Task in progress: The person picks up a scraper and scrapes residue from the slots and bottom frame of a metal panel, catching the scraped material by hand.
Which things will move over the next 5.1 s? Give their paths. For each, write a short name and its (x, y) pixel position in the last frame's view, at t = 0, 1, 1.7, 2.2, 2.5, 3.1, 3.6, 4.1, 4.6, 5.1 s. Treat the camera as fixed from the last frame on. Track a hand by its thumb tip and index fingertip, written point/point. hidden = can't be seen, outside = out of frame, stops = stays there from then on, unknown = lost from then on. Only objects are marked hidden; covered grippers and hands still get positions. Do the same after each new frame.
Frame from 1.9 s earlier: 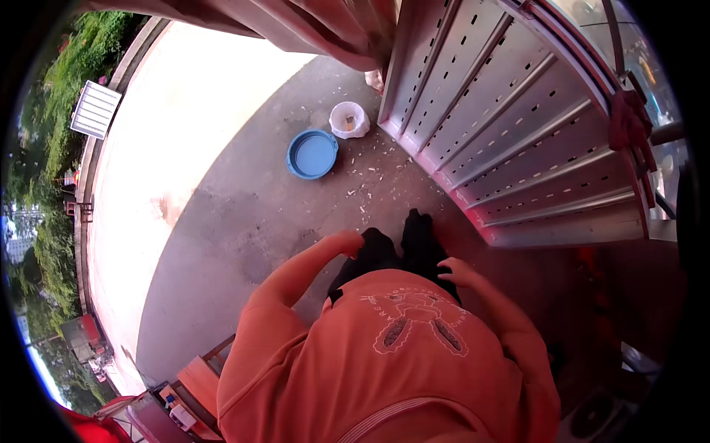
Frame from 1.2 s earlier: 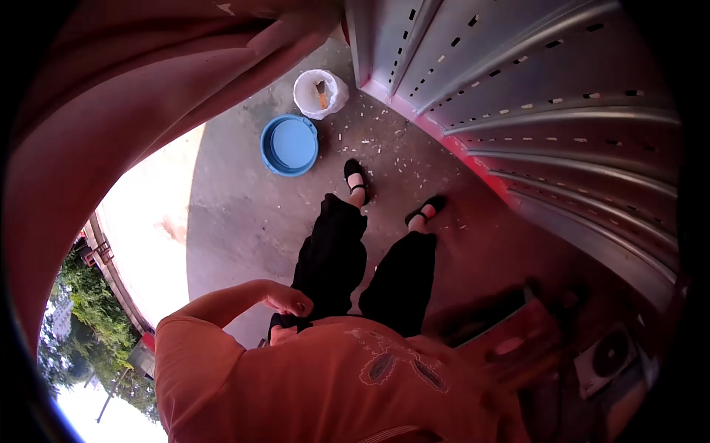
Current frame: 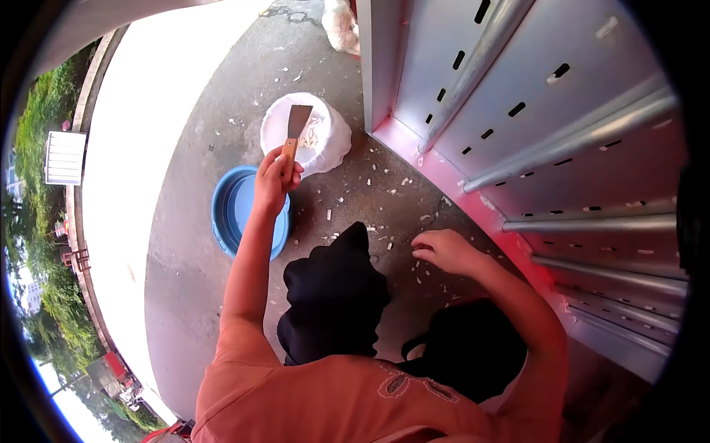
metal scraper with wooden handle: (292, 140) (494, 142) (494, 130) (540, 92) (557, 81) hidden hidden hidden hidden hidden
small bin lined with a white bag: (306, 134) (306, 135) (322, 138) stops
left hand: (283, 156)/(293, 152) (322, 161)/(316, 154) (463, 321)/(471, 303) (456, 299)/(455, 292) (451, 306)/(453, 301) (460, 306)/(459, 299) (456, 310)/(454, 302) (461, 310)/(461, 299) (457, 302)/(454, 290) (453, 299)/(452, 289)
right hand: (415, 256)/(416, 245) (503, 154)/(487, 154) (504, 142)/(491, 145) (557, 104)/(534, 110) (570, 94)/(547, 96) unknown

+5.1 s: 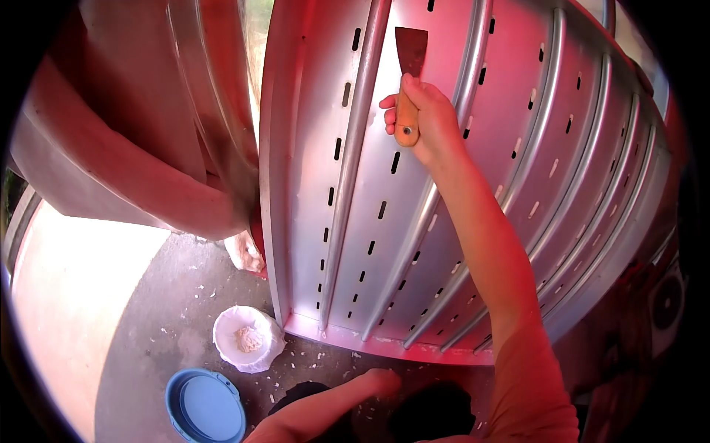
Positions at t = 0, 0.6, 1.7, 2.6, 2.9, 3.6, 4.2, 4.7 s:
metal scraper with wooden handle: (409, 84) (378, 200) (380, 223) (426, 296) (395, 324) (389, 332) (409, 299) (422, 280)
left hand: (390, 397)/(386, 393) (393, 398)/(388, 395) (390, 397)/(387, 394) (390, 403)/(390, 392) (381, 411)/(385, 399) (382, 409)/(385, 396) (387, 411)/(382, 402) (390, 408)/(383, 403)
right hand: (411, 74)/(399, 87) (378, 203)/(371, 215) (379, 225)/(369, 234) (424, 303)/(418, 307) (394, 329)/(389, 334) (383, 339)/(380, 341) (404, 308)/(396, 309) (417, 286)/(409, 287)

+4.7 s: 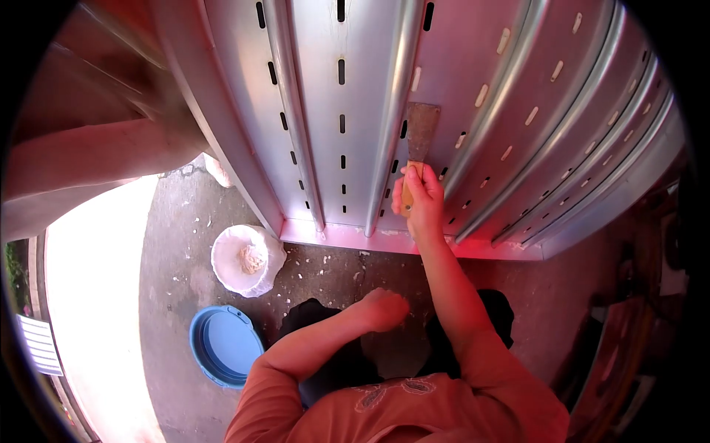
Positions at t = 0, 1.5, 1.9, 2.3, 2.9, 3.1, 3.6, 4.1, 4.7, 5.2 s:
metal scraper with wooden handle: (417, 158) (462, 155) (466, 148) (482, 110) (509, 54) (518, 27) (462, 57) (481, 1) outside (519, 18)
right hand: (412, 168)/(402, 170) (462, 163)/(449, 169) (466, 156)/(453, 164) (482, 121)/(469, 135) (511, 58)/(494, 76) (522, 31)/(504, 47) (451, 57)/(442, 68) (473, 3)/(457, 10) outside (523, 19)/(502, 34)

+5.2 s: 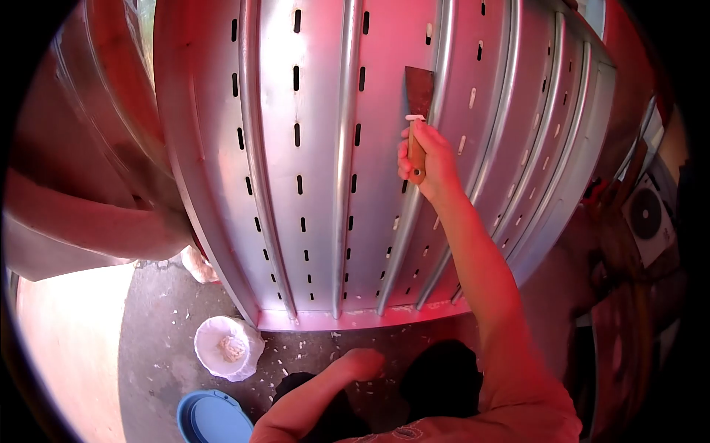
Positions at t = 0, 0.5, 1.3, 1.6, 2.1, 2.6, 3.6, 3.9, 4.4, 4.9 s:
metal scraper with wooden handle: (417, 122) (429, 64) (425, 26) (432, 5) (385, 10) (398, 83) (384, 290) (384, 277) (377, 327) (378, 305)
right hand: (419, 123)/(407, 138) (428, 58)/(418, 74) (432, 20)/(418, 29) (431, 4)/(420, 14) (387, 0)/(374, 11) (401, 83)/(388, 95) (384, 296)/(382, 305) (384, 285)/(381, 294) (378, 329)/(376, 338) (380, 305)/(376, 318)

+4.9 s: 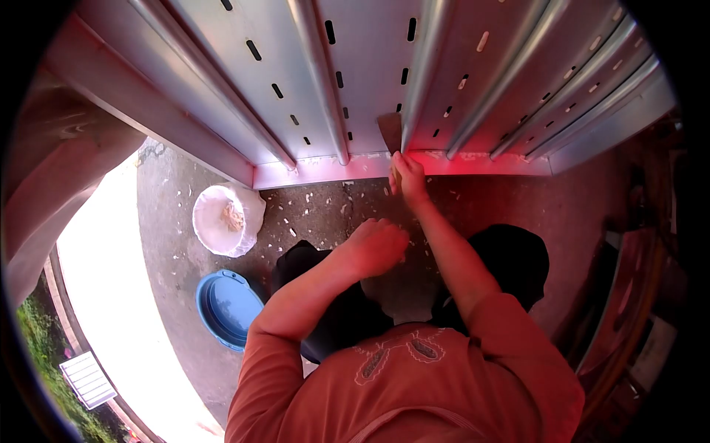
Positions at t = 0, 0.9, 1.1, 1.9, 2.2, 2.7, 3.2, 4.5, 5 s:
metal scraper with wooden handle: (394, 152) (397, 155) (400, 150) (392, 173) (401, 168) (398, 152) (392, 168) (458, 133) (487, 83)
right hand: (397, 153)/(391, 169) (404, 158)/(395, 174) (409, 149)/(393, 167) (402, 173)/(396, 189) (405, 171)/(400, 185) (405, 154)/(396, 172) (401, 168)/(388, 187) (459, 142)/(453, 145) (487, 94)/(476, 100)

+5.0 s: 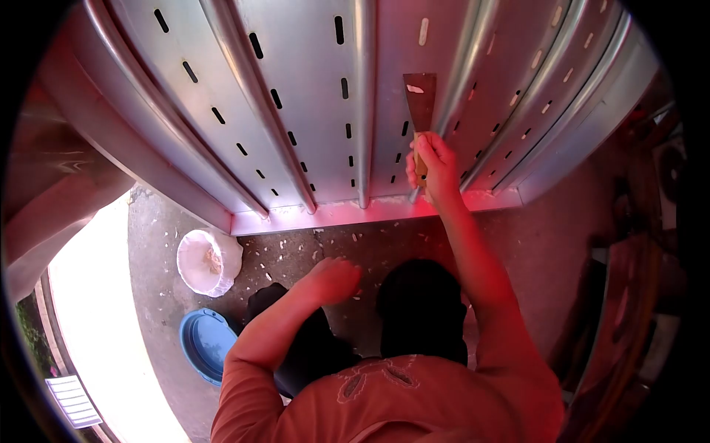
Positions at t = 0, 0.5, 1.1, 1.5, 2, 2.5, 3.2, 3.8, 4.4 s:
metal scraper with wooden handle: (422, 127) (425, 114) (429, 101) (431, 103) (437, 82) (445, 59) (358, 60) (439, 46) (455, 21)
right hand: (422, 138)/(412, 145) (429, 122)/(416, 132) (430, 113)/(420, 127) (432, 111)/(421, 124) (437, 92)/(419, 99) (449, 62)/(428, 68) (372, 75)/(356, 84) (438, 56)/(424, 59) (442, 48)/(447, 44)

